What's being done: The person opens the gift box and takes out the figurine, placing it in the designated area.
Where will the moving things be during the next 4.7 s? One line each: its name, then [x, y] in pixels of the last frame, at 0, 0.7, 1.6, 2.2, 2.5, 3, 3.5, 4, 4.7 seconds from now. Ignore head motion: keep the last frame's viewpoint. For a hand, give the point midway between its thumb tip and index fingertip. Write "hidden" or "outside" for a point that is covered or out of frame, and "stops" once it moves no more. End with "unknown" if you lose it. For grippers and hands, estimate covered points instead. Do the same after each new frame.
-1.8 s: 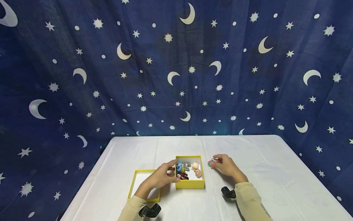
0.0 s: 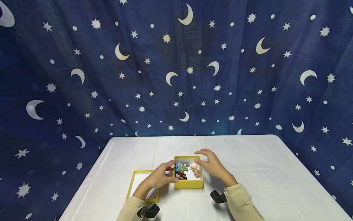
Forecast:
yellow and blue minion figurine: [179, 168] [179, 168] [179, 168] [178, 168] [178, 168] [179, 166] [188, 154] [194, 152] [197, 151]
right hand: [196, 157] [190, 162] [182, 167] [180, 171] [180, 171] [181, 169] [188, 157] [195, 153] [197, 150]

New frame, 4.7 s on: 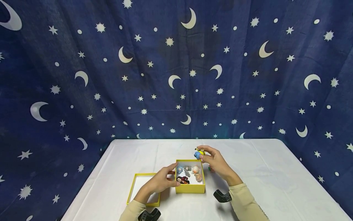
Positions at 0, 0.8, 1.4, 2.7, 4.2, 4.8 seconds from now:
yellow and blue minion figurine: [199, 154] [206, 149] [211, 147] [222, 151] [223, 158] [224, 161]
right hand: [199, 153] [205, 148] [211, 148] [222, 152] [224, 159] [224, 163]

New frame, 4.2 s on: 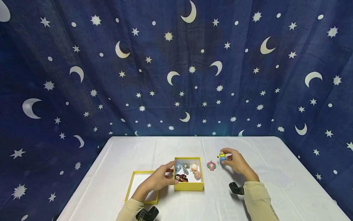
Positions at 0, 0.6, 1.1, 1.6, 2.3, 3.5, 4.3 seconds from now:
yellow and blue minion figurine: [222, 157] [223, 159] [224, 163] [224, 165] stops
right hand: [223, 158] [223, 161] [225, 165] [224, 167] [225, 167] [219, 156] [206, 156]

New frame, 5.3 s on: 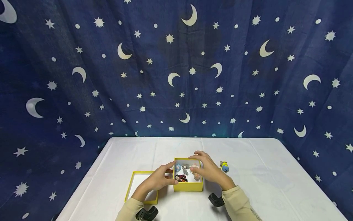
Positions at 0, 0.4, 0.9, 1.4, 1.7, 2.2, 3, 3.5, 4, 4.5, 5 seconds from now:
dark-haired figurine in dark red: [181, 178] [181, 178] [181, 178] [181, 178] [181, 178] [181, 178] [181, 178] [181, 178] [182, 178] [183, 170] [191, 159]
right hand: [190, 164] [187, 168] [183, 171] [182, 174] [182, 175] [182, 177] [183, 180] [184, 180] [184, 180] [185, 171] [193, 160]

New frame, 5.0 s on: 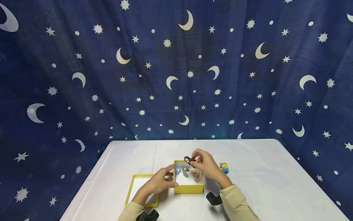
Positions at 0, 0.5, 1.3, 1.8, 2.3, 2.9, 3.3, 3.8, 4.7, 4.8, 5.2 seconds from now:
dark-haired figurine in dark red: [190, 161] [193, 157] [199, 153] [202, 151] [208, 151] [220, 152] [229, 151] [233, 158] [235, 165] stops
right hand: [192, 162] [194, 154] [199, 154] [203, 151] [208, 151] [221, 151] [231, 149] [233, 158] [235, 166] stops

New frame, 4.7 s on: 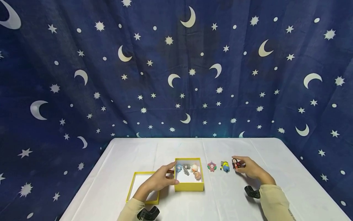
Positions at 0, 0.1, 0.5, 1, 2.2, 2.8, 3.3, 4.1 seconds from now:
right hand: [236, 165] [236, 164] [237, 165] [237, 164] [229, 154] [219, 155] [207, 157] [193, 161]

